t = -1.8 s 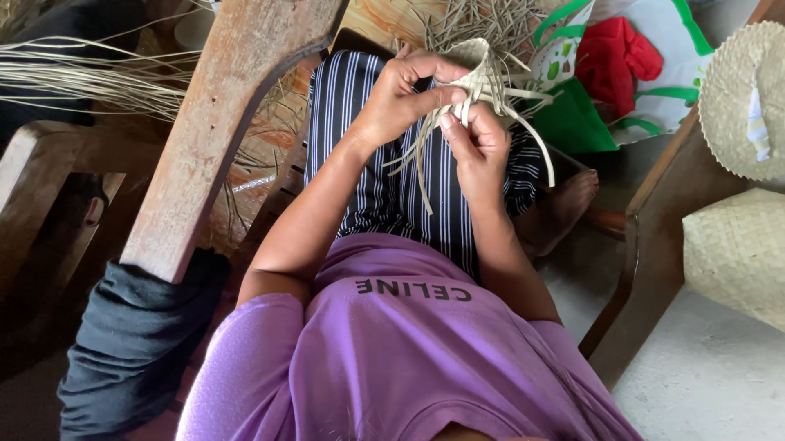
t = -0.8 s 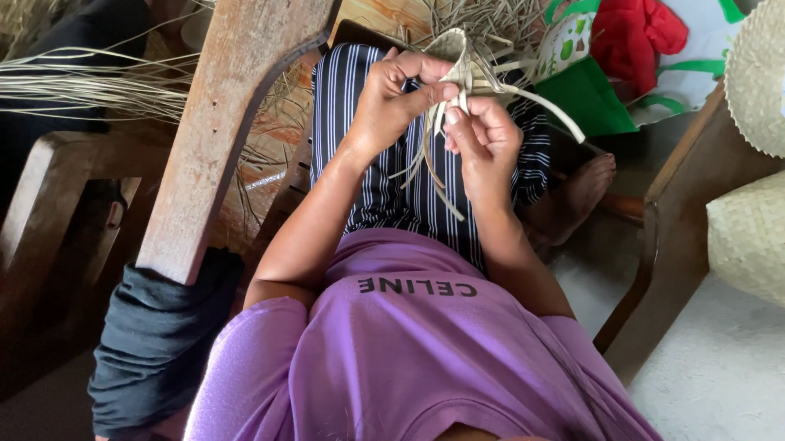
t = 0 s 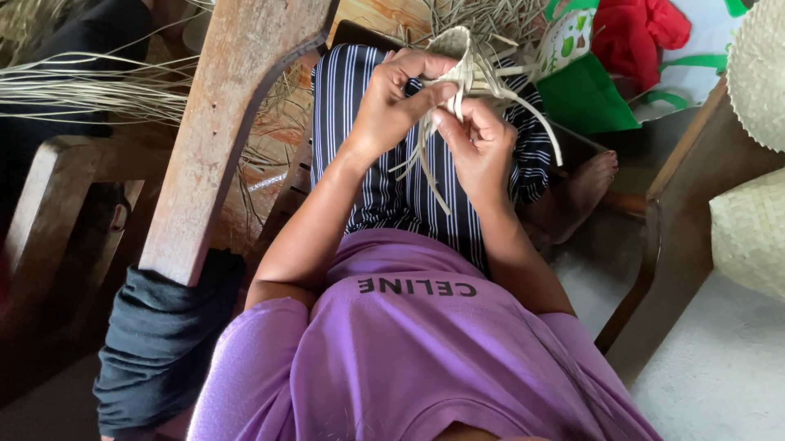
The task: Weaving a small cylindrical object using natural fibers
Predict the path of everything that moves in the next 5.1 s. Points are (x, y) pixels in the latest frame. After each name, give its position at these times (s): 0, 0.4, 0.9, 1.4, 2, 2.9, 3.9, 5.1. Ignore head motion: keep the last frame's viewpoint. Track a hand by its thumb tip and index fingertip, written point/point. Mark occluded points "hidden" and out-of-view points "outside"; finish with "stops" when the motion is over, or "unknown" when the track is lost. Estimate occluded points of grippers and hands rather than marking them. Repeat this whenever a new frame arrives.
small woven fiber cylinder with loose strands: (461, 65) (451, 65) (449, 61) (432, 70) (461, 66) (447, 81) (430, 89) (437, 90)
left hand: (454, 87)/(456, 71) (446, 87)/(448, 82) (442, 70)/(442, 65) (424, 73)/(421, 79) (446, 91)/(451, 69) (428, 80)/(427, 81) (413, 96)/(416, 105) (427, 106)/(427, 103)
right hand: (438, 114)/(452, 129) (445, 115)/(447, 123) (434, 104)/(441, 119) (423, 114)/(431, 128) (447, 116)/(452, 121) (422, 116)/(426, 104) (420, 130)/(434, 119) (417, 139)/(423, 139)

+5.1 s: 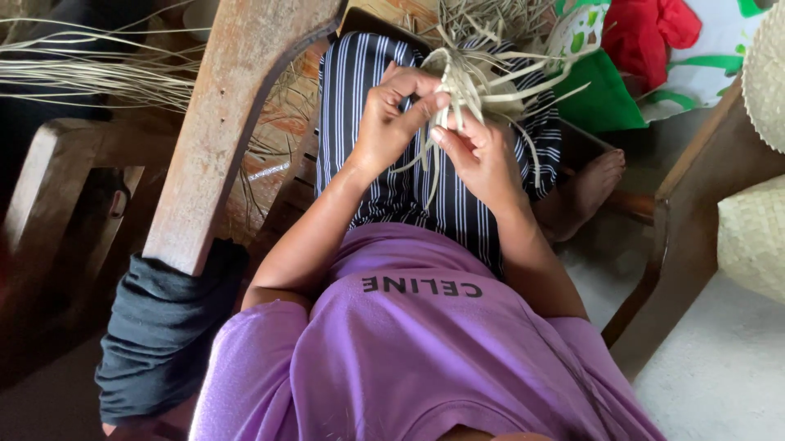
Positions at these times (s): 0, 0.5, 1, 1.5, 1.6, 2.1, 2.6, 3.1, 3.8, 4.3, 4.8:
small woven fiber cylinder with loose strands: (459, 83) (458, 89) (439, 75) (344, 101) (304, 124) (342, 140) (464, 90) (538, 16) outside outside outside
left hand: (448, 99)/(448, 96) (461, 139)/(455, 30) (439, 134)/outside (174, 139)/(188, 78) (200, 197)/(219, 136) (311, 183)/(324, 161) (452, 122)/(452, 96) (537, 39)/(536, 31) (521, 1)/(511, 22) outside/(487, 13) (494, 29)/(504, 32)
right hand: (435, 133)/(441, 133) (501, 127)/(499, 127) (511, 109)/(509, 147) (413, 176)/(411, 213) (361, 216)/(373, 240) (328, 212)/(341, 234) (459, 136)/(460, 141) (522, 59)/(527, 58) (519, 36)/(523, 28) (478, 37)/(477, 45) (519, 49)/(502, 47)

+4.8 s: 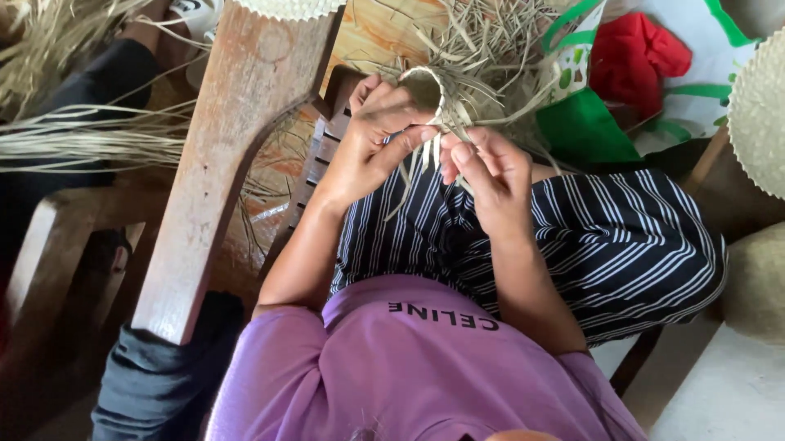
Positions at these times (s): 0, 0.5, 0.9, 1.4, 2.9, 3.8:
small woven fiber cylinder with loose strands: (439, 97) (425, 108) (436, 104) (428, 105) (424, 101) (421, 119)
left hand: (432, 131)/(445, 129) (426, 139)/(428, 142) (437, 131)/(439, 139) (429, 124)/(431, 128) (423, 119)/(411, 118) (419, 149)/(412, 152)
right hand: (459, 148)/(446, 141) (430, 156)/(430, 152) (432, 155)/(430, 150) (427, 152)/(427, 153) (407, 161)/(408, 148) (425, 176)/(415, 166)

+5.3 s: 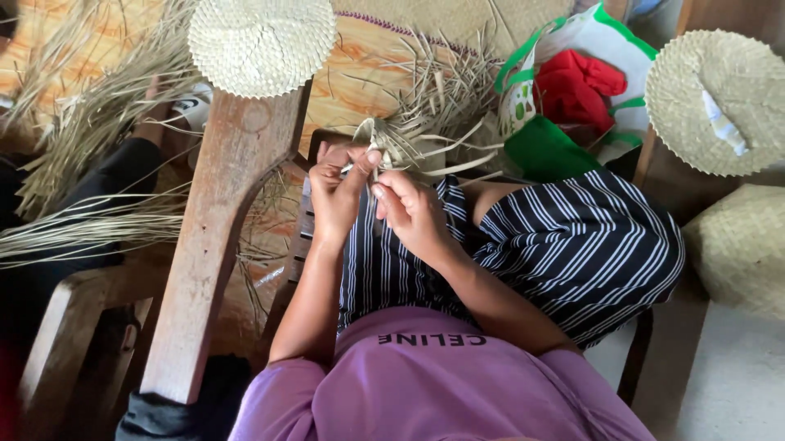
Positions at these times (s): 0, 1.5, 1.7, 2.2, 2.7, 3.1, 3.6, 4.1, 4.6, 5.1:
small woven fiber cylinder with loose strands: (384, 143) (376, 157) (373, 162) (372, 157) (378, 157) (381, 157) (381, 159) (380, 166) stops
left hand: (377, 156)/(376, 158) (372, 179)/(371, 175) (368, 184)/(364, 183) (372, 179)/(372, 174) (375, 173)/(375, 175) (374, 172)/(372, 177) (371, 171)/(369, 174) (382, 183)/(376, 173) (381, 168)/(373, 177) (338, 162)/(360, 168)
right hand: (378, 189)/(376, 193) (375, 199)/(371, 203) (372, 202)/(379, 212) (374, 198)/(384, 210) (372, 199)/(387, 213) (373, 200)/(384, 209) (411, 201)/(413, 209) (400, 165)/(410, 163) (403, 156)/(419, 160) (403, 154)/(408, 154)

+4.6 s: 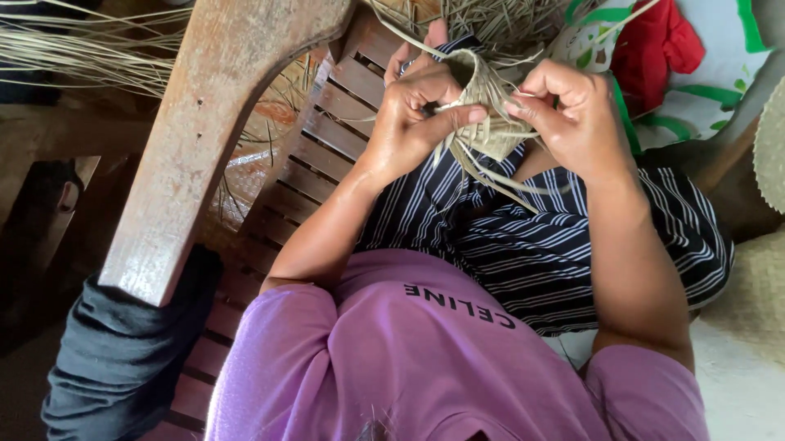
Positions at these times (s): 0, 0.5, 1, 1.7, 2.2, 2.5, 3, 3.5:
small woven fiber cylinder with loose strands: (478, 98) (477, 102) (481, 115) (469, 104) (470, 104) (470, 104) (472, 101) (463, 100)
left hand: (486, 112)/(468, 118) (441, 88)/(455, 100) (471, 108)/(432, 132) (467, 139)/(470, 113) (449, 118)/(466, 109) (451, 121)/(459, 111) (455, 118)/(471, 101) (457, 129)/(457, 115)
right hand: (506, 98)/(529, 113) (507, 95)/(515, 98) (502, 97)/(527, 113) (435, 157)/(477, 152) (450, 149)/(463, 155) (447, 146)/(471, 167) (458, 150)/(475, 163) (452, 148)/(463, 165)

